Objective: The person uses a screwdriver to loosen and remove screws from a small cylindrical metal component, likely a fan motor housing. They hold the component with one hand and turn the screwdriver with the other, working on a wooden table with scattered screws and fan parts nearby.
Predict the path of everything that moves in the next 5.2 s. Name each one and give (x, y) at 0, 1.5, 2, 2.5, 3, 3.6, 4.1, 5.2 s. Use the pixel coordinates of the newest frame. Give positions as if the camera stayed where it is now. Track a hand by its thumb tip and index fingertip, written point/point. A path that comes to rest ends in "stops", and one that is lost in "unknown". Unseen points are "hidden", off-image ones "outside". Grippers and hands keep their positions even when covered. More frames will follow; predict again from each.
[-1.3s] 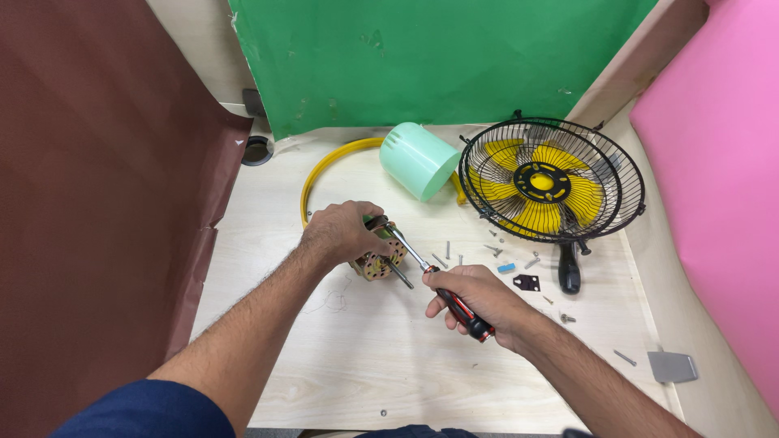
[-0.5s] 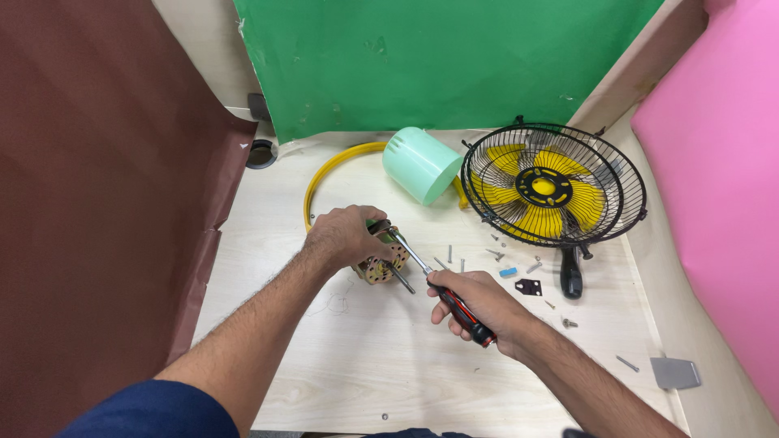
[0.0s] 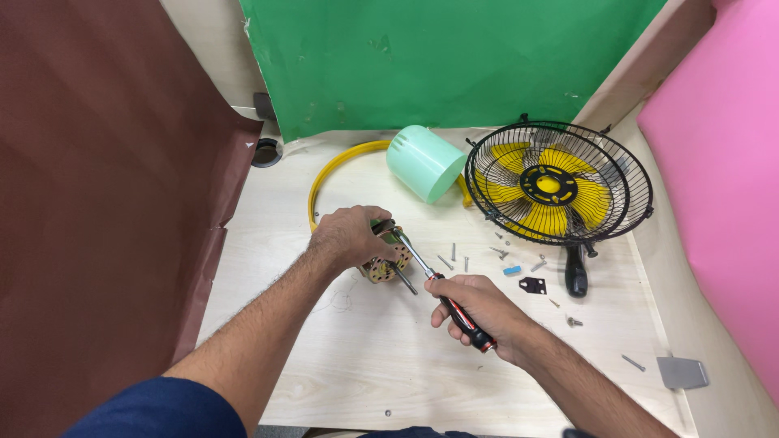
right hand: (429, 283)/(433, 300) (435, 286)/(441, 303) (440, 282)/(441, 306) stops

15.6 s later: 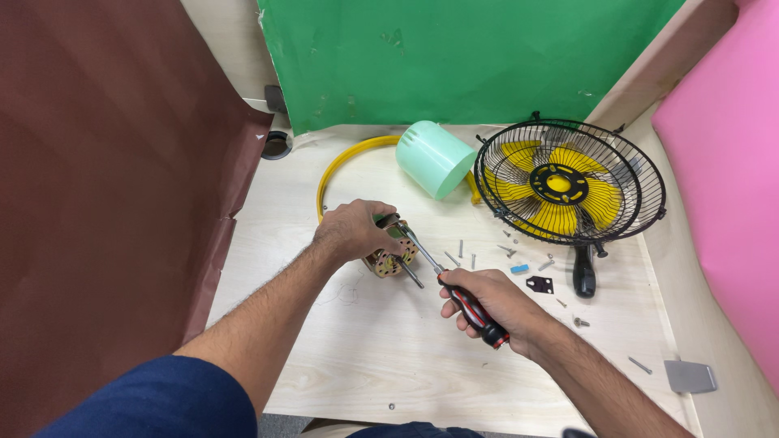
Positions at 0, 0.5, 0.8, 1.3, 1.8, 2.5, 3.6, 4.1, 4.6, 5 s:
red and black screwdriver: (456, 294) (456, 294) (458, 295) (465, 295) (436, 239) (434, 239) (435, 240) (435, 241) (435, 241) (444, 253)
cylindrical metal fan motor: (388, 246) (388, 246) (388, 246) (389, 246) (393, 248) (398, 243) stops
left hand: (401, 256)/(389, 219) (400, 257)/(389, 218) (400, 258)/(390, 219) (400, 258)/(391, 219) (407, 263)/(394, 220) (410, 267)/(396, 223) (410, 263)/(406, 226) (411, 264)/(400, 230) stops
right hand: (448, 274)/(446, 297) (450, 272)/(445, 298) (441, 283)/(449, 297) (448, 283)/(455, 294) (412, 242)/(415, 248) (415, 241)/(421, 256) (421, 244)/(428, 257) (421, 244)/(428, 257) (421, 244)/(428, 257) (428, 262)/(434, 268)

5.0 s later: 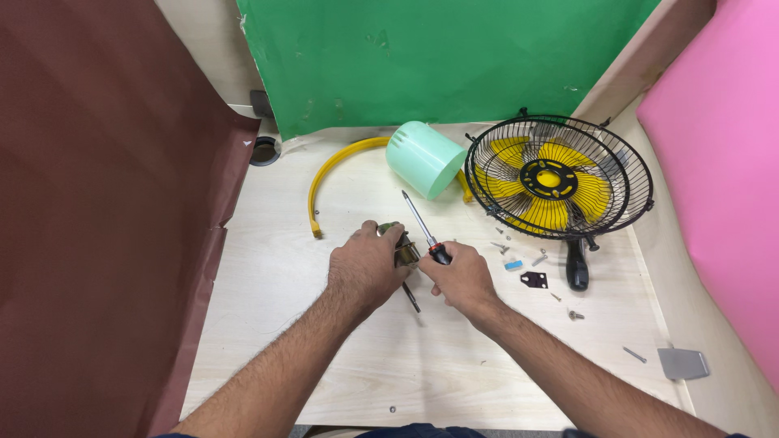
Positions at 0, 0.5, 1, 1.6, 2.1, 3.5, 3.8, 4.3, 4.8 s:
red and black screwdriver: (439, 255) (447, 262) (452, 260) (477, 282) (482, 285) (464, 280) (487, 271) (476, 292) (451, 293)
long silver screw: hidden (421, 253) (423, 252) (452, 281) (454, 286) (443, 263) (460, 254) stops
left hand: (407, 273)/(393, 233) (399, 234)/(393, 241) (399, 229)/(391, 239) (402, 234)/(395, 242) (409, 239)/(404, 243) (426, 283)/(413, 244) (392, 289)/(351, 233) (401, 272)/(372, 229) (410, 252)/(380, 223)
right hand: (423, 266)/(430, 272) (427, 265)/(427, 269) (430, 265)/(432, 268) (459, 288)/(460, 285) (463, 293)/(464, 287) (440, 273)/(444, 283) (464, 267)/(469, 277) (458, 287)/(463, 309) (435, 290)/(440, 307)

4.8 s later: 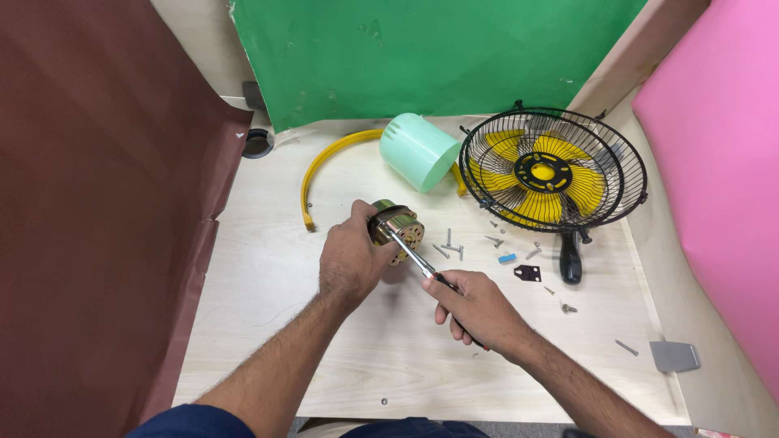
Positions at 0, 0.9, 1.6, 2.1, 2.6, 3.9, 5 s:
red and black screwdriver: (443, 288) (438, 296) (441, 293) (439, 293) (441, 296) (417, 218) (409, 216)
left hand: (402, 247)/(372, 218) (399, 251)/(374, 221) (400, 250)/(376, 223) (396, 252)/(374, 225) (400, 255)/(375, 230) (425, 222)/(413, 242) (416, 216)/(413, 233)
right hand: (427, 285)/(432, 302) (427, 273)/(417, 298) (424, 275)/(421, 298) (421, 279)/(423, 301) (417, 287)/(431, 312) (423, 246)/(420, 216) (570, 251)/(577, 262)

